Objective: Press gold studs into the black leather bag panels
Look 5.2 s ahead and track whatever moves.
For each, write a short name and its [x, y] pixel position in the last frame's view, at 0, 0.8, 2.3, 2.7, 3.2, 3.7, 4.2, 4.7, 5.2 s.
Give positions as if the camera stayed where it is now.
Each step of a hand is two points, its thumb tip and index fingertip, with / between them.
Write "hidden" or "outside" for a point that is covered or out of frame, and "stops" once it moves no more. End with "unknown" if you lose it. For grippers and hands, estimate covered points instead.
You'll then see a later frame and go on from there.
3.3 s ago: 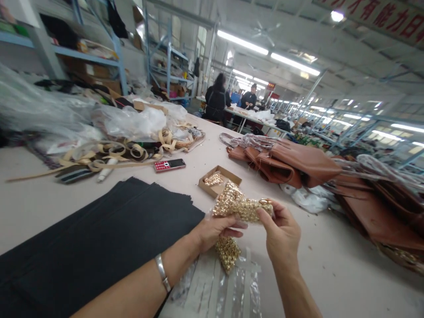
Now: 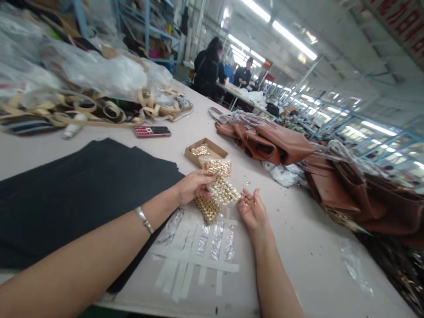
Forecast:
clear bag of gold stud caps: [217, 167] [205, 159] [216, 171] [216, 169] [220, 175] [235, 148] [215, 158] stops
packet of gold studs in rows: [224, 190] [217, 178] [222, 193] [221, 192] [217, 199] [216, 202] [216, 187] [225, 183] [233, 185]
left hand: [218, 180]/[219, 176] [206, 169]/[209, 167] [217, 179]/[217, 176] [215, 175]/[213, 175] [218, 179]/[219, 179] [220, 179]/[218, 185] [212, 166]/[213, 175] [202, 159]/[212, 167] [196, 157]/[205, 163]
right hand: [258, 185]/[247, 190] [269, 174]/[260, 175] [237, 195]/[231, 191] [246, 188]/[243, 186] [226, 176]/[229, 163] [237, 147]/[241, 146] [223, 173]/[218, 170] [229, 177]/[224, 180] [236, 179]/[233, 182]

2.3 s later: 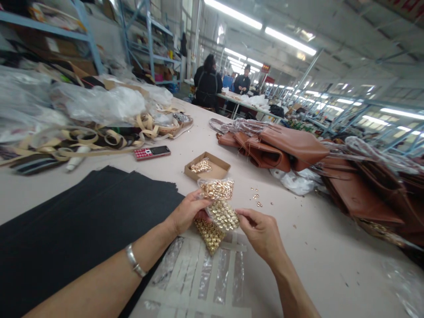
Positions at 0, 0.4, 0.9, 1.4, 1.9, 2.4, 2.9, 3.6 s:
clear bag of gold stud caps: [217, 189] [217, 187] [221, 194] [236, 162] [216, 174] stops
packet of gold studs in rows: [224, 216] [223, 215] [219, 225] [218, 229] [217, 210] [227, 204] [237, 204] [231, 207]
left hand: [215, 202]/[216, 198] [213, 198]/[212, 197] [216, 203]/[218, 201] [218, 204]/[217, 209] [209, 188]/[211, 197] [198, 180]/[210, 188] [192, 178]/[203, 183] [197, 181]/[204, 184]
right hand: [240, 218]/[234, 214] [252, 206]/[249, 203] [225, 199]/[229, 181] [235, 164]/[241, 160] [221, 195]/[218, 190] [229, 200]/[224, 201] [238, 198]/[236, 201] [230, 200]/[229, 203]

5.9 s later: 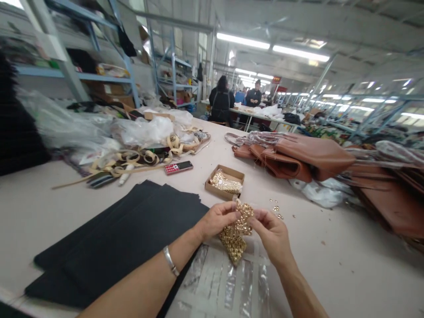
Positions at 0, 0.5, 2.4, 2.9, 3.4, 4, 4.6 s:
clear bag of gold stud caps: [242, 218] [275, 233] hidden hidden hidden [280, 235] [283, 241]
clear bag of gold stud caps: [217, 178] [217, 178] [231, 168] [243, 168] [235, 174] stops
left hand: [243, 215]/[249, 211] [269, 216]/[269, 220] unknown
right hand: [251, 219]/[250, 217] [285, 226]/[280, 227] [227, 161]/[233, 162] [241, 157]/[245, 161] [245, 169]/[248, 165] [289, 224]/[286, 222] [287, 227]/[300, 245]

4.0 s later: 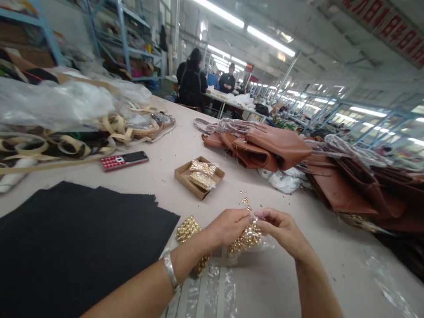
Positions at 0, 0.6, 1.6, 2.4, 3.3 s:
clear bag of gold stud caps: [248, 237] [250, 244] [250, 241] [245, 225] [243, 222]
left hand: [255, 219]/[252, 231] [258, 227]/[254, 240] [258, 222]/[252, 236] [244, 209]/[245, 218] [244, 209]/[246, 211]
right hand: [257, 223]/[254, 219] [255, 227]/[267, 244] [257, 218]/[259, 236] [262, 203]/[255, 211] [249, 239]/[245, 225]

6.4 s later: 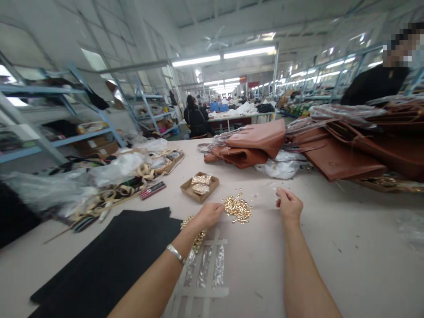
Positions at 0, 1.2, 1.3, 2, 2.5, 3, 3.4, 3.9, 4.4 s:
clear bag of gold stud caps: [273, 191] [265, 183] [261, 186] [272, 188] [273, 185] [277, 186] [277, 188] [271, 185] [390, 219]
pile of loose gold stud caps: [238, 208] [244, 213] [245, 215] [252, 230] [253, 230] [254, 238] [265, 240] [264, 246] [258, 242]
left hand: [225, 209]/[222, 209] [302, 188]/[299, 184] unknown
right hand: [277, 189]/[276, 190] [320, 180]/[320, 180] [319, 183]/[318, 183] [286, 190]/[286, 192] [288, 188]/[287, 191] [291, 186]/[289, 190] [291, 188]/[291, 192] [279, 186]/[280, 191] [415, 228]/[406, 228]

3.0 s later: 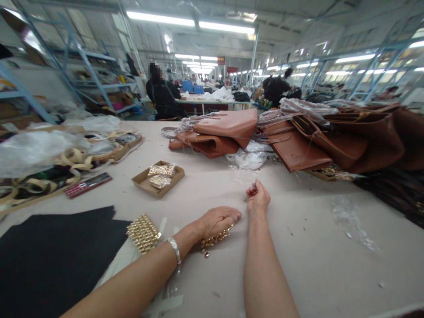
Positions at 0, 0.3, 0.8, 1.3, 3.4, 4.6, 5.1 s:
clear bag of gold stud caps: [245, 178] [245, 181] [239, 177] [331, 206] hidden hidden hidden
pile of loose gold stud caps: [217, 236] [228, 238] [227, 242] [221, 239] [223, 246] hidden hidden
stack of black leather panels: [56, 256] [56, 256] [56, 256] [56, 256] [56, 256] [56, 256] [48, 295]
left hand: [236, 218]/[243, 217] [238, 244]/[246, 243] [227, 226]/[230, 216] [220, 220]/[225, 216] outside unknown
right hand: [258, 179]/[255, 183] [258, 181]/[257, 184] [247, 179]/[247, 184] [347, 213]/[341, 213] unknown

